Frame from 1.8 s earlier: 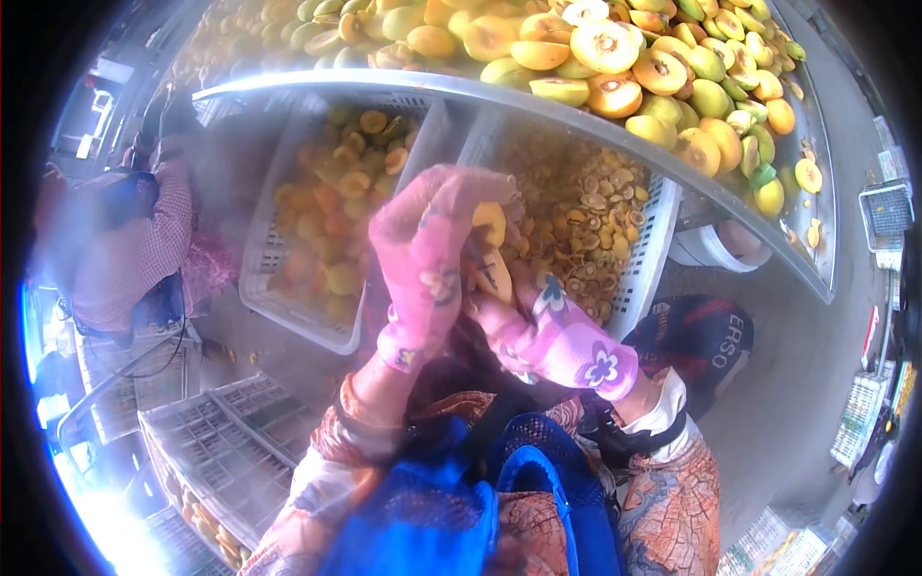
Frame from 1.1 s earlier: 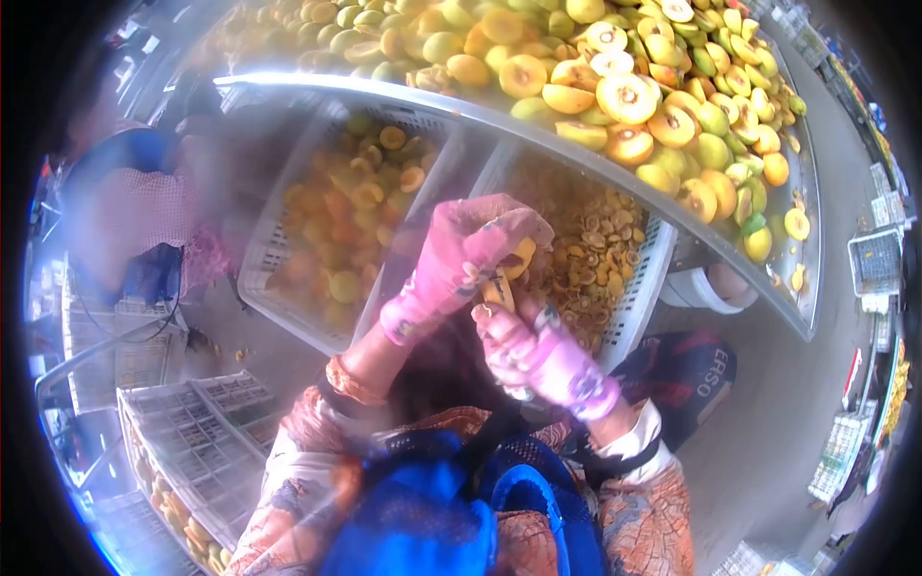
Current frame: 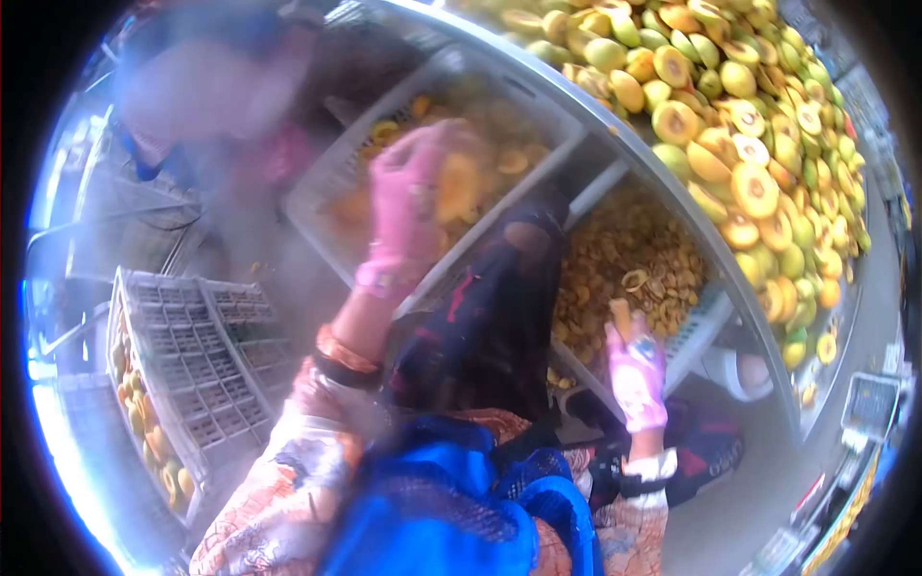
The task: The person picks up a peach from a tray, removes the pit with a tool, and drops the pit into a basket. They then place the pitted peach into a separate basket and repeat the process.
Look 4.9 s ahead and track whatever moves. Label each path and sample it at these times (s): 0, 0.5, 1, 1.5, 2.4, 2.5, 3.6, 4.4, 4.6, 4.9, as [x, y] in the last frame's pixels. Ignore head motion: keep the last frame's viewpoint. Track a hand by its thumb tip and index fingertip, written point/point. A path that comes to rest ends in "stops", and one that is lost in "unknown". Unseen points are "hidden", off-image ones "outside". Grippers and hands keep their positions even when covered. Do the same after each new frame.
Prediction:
wooden-handled pitting tool: [621, 312] [588, 330] [614, 328] [644, 311] [577, 351] [575, 354] hidden [632, 306] [647, 311] [601, 324]
large yellow peach half: [755, 190] [755, 190] [763, 198] [643, 266] [597, 315] [609, 319] hidden hidden hidden hidden
yellow-green peach half: [674, 122] [674, 122] [674, 122] [674, 122] [674, 122] [674, 122] [674, 122] [678, 96] [597, 131] [576, 260]
left hand: [453, 135]/[462, 132] [750, 179]/[747, 131] [777, 193]/[768, 159] [636, 191]/[660, 210] [595, 280]/[607, 283] [625, 290]/[630, 287] [412, 132]/[405, 125] [695, 115]/[688, 80] [615, 100]/[620, 100] [574, 201]/[611, 225]
right hand: [612, 325]/[630, 321] [587, 346]/[598, 331] [609, 349]/[616, 340] [612, 338]/[661, 300] [549, 396]/[546, 361] [549, 403]/[541, 351] [600, 356]/[606, 348] [611, 333]/[639, 310] [624, 331]/[639, 315] [586, 341]/[620, 327]

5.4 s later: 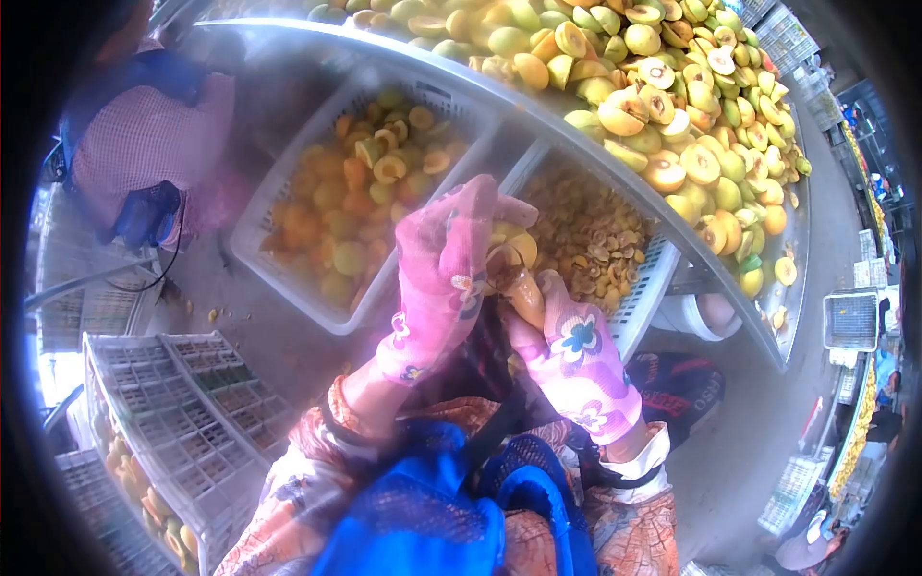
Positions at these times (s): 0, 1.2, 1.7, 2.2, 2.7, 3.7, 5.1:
wooden-handled pitting tool: [521, 292] [515, 305] [519, 295] [537, 294] [546, 280] [538, 284] [537, 229]
yellow-green peach half: [510, 249] [516, 265] [523, 253] [535, 254] [543, 238] hidden hidden
left hand: [492, 195]/[519, 214] [513, 210]/[534, 234] [549, 201]/[549, 233] [567, 190]/[565, 236] [547, 163]/[568, 216] [578, 37]/[556, 7] [527, 97]/[548, 152]
right hand: [506, 314]/[534, 294] [499, 353]/[494, 310] [502, 320]/[498, 295] [517, 328]/[533, 355] [542, 310]/[546, 338] [533, 301]/[543, 280] [514, 266]/[519, 221]

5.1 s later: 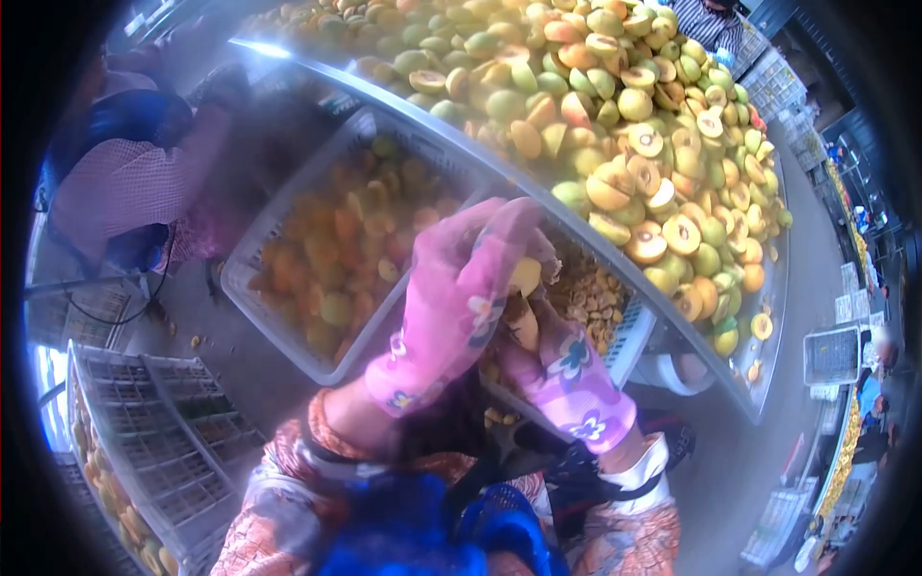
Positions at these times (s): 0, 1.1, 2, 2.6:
wooden-handled pitting tool: [520, 320] hidden [520, 357] [518, 363]
orange-yellow peach half: hidden hidden [485, 115] [497, 339]
left hand: [522, 212]/[536, 256] [372, 195]/[363, 190] [464, 79]/[487, 85] [483, 316]/[523, 294]
right hand: [497, 351]/[504, 312] [533, 392]/[537, 379] [516, 380]/[528, 353] [490, 387]/[521, 362]

